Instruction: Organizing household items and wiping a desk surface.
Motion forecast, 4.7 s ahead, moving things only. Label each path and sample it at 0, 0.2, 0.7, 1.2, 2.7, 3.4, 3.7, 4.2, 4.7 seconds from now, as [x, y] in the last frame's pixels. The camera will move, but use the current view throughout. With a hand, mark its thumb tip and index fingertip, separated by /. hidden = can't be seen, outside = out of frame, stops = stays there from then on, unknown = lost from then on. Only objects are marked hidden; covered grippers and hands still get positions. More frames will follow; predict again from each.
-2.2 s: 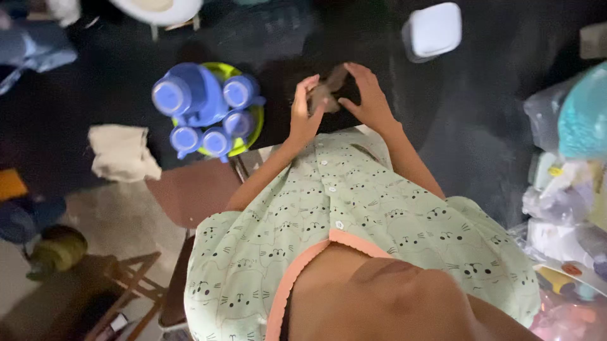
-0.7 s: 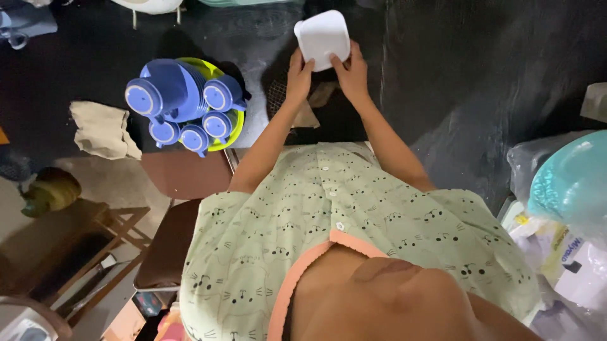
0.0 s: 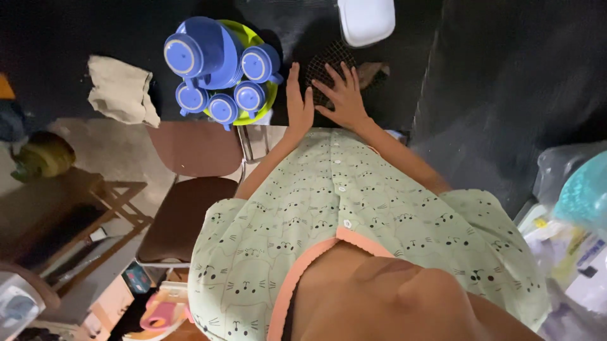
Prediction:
dark checkered cloth: [340, 68] [352, 75] [438, 105] [488, 6] outside [604, 62] [594, 61] [586, 25] outside
left hand: [308, 88]/[297, 65] [323, 94]/[317, 71] [406, 92]/[413, 66] [487, 34]/outside outside outside outside outside outside
right hand: [316, 107]/[315, 81] [328, 106]/[330, 86] [421, 103]/[440, 84] [489, 5]/outside outside outside outside outside outside

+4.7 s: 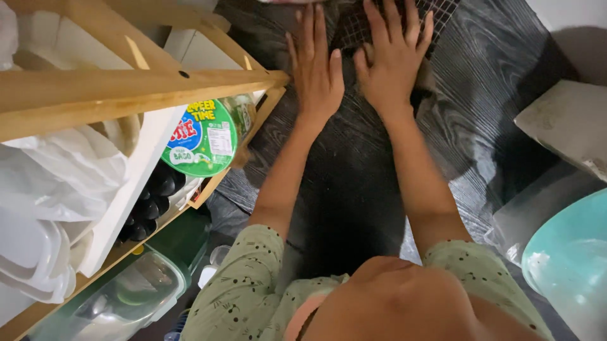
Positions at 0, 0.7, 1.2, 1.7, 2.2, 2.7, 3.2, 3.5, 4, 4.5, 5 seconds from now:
dark checkered cloth: [396, 33] [394, 29] [432, 137] [416, 142] [400, 146] [415, 159] [361, 172] [378, 248] [406, 291] [396, 226] [483, 261]
left hand: [335, 49]/[318, 9] [346, 49]/[328, 14] [368, 162]/[376, 144] [321, 183]/[308, 159] [341, 189]/[331, 161] [362, 243]/[365, 219] [324, 259]/[305, 238] [339, 276]/[326, 254] [358, 317]/[360, 298] [369, 279]/[364, 256] [418, 283]/[424, 263]
right hand: [365, 45]/[368, 2] [371, 35]/outside [413, 145]/[428, 120] unknown

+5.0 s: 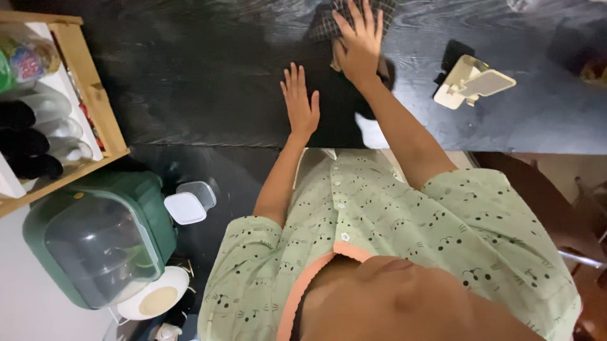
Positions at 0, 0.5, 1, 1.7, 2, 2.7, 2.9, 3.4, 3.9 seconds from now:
dark checkered cloth: [358, 27] [388, 105] [371, 101] [361, 112] stops
green tray with blue cups and plates: [225, 278] [225, 278] [225, 278] [225, 278] [225, 278] [241, 279] [241, 279] [240, 276] [243, 264]
left hand: [315, 89]/[298, 67] [341, 129]/[329, 106] [335, 147]/[319, 130] [319, 232]/[297, 237] [298, 275]/[290, 288] [262, 286]/[263, 279] [263, 283]/[264, 277] [265, 278]/[266, 273] [261, 274]/[259, 269]
right hand: [337, 37]/[334, 14] [372, 115]/[371, 96] [361, 117]/[350, 103] [311, 202]/[294, 200] [275, 237]/[263, 235] [217, 242]/[226, 243] [215, 247]/[225, 248] [217, 247]/[224, 249] [231, 227]/[237, 228]

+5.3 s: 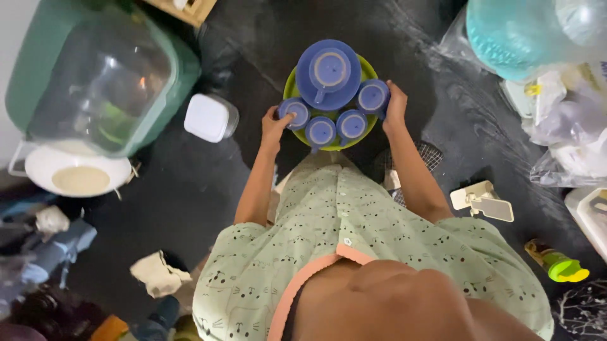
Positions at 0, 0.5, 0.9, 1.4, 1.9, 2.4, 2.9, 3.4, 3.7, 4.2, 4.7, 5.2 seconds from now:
dark checkered cloth: [415, 169] [415, 169] [415, 169] [415, 169] [415, 169] [407, 161] [411, 96] [458, 131] [431, 181] [425, 194] [475, 201] [451, 204]
green tray with blue cups and plates: [332, 98] [352, 5] outside outside outside stops
cream phone stand: [482, 201] [482, 201] [482, 201] [482, 201] [482, 201] [482, 201] [482, 201] [482, 201] [482, 201] [493, 205] [473, 168] [415, 136]
left hand: [293, 115]/[286, 108] [304, 13]/[296, 5] outside outside [348, 16]/outside [369, 143]/[378, 113] [383, 113]/[384, 80] [404, 125]/[414, 93] [432, 159]/[446, 136] [488, 199]/[492, 193] [466, 157]/[468, 152] [408, 127]/[408, 126]
right hand: [390, 81]/[381, 87] [421, 6]/[408, 12] outside outside [400, 48]/[413, 30] [393, 172]/[410, 157] [381, 97]/[392, 78] [451, 122]/[474, 117] [410, 175]/[427, 163] [407, 187]/[421, 174] [470, 195]/[489, 191] [445, 200]/[465, 195]

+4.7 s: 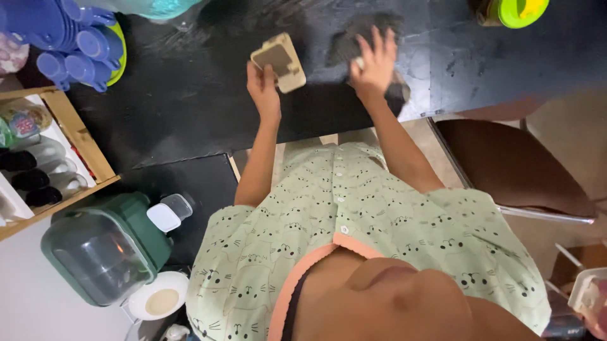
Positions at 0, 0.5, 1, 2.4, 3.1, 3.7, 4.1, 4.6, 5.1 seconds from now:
dark checkered cloth: [370, 55] [356, 82] [307, 66] [311, 68] [311, 68] [311, 68] [311, 68] [311, 68] [305, 69]
cream phone stand: [279, 63] [237, 93] [173, 86] [99, 94] stops
teal container wrapped in clear plastic: [152, 9] [152, 9] [152, 9] outside outside [150, 56] [140, 98] [108, 131] [96, 123]
left hand: [268, 63]/[267, 57] [227, 93]/[229, 92] [163, 87]/[163, 83] [154, 36]/[155, 24] [156, 44]/[165, 35] [186, 108]/[194, 97] [174, 137]/[178, 123] [184, 156]/[182, 150] [209, 87]/[191, 75]
right hand: [355, 59]/[359, 38] [342, 89]/[345, 67] [288, 76]/[287, 48] outside [232, 8]/[232, 6] [231, 81]/[233, 76] [219, 113]/[219, 111] [209, 119]/[206, 115] [280, 96]/[275, 61]

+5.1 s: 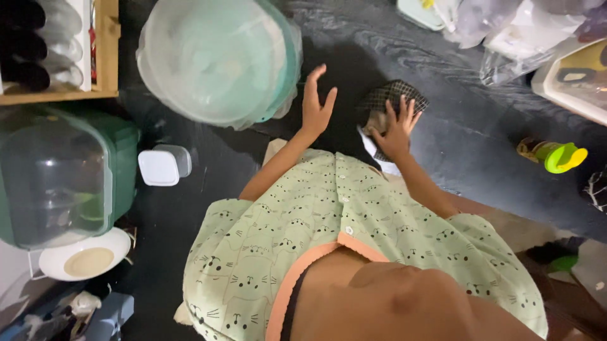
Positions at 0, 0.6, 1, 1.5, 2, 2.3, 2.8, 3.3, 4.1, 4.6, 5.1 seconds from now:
dark checkered cloth: [391, 114] [362, 7] outside outside outside outside outside [370, 11] [401, 108] [407, 112] [407, 112]
teal container wrapped in clear plastic: [218, 59] [218, 59] [218, 59] [218, 59] [218, 59] [218, 59] [218, 59] [218, 59] [218, 59] [237, 54] [259, 42]
left hand: [335, 90]/[325, 70] outside outside outside outside outside outside outside [326, 118]/[322, 101] [222, 99]/[219, 86] [233, 91]/[235, 80]
right hand: [368, 127]/[385, 99] [342, 24]/[340, 7] [333, 0]/outside outside outside outside outside [350, 33]/[362, 10] [391, 123]/[391, 106] [323, 48]/[323, 36] [332, 38]/[323, 42]

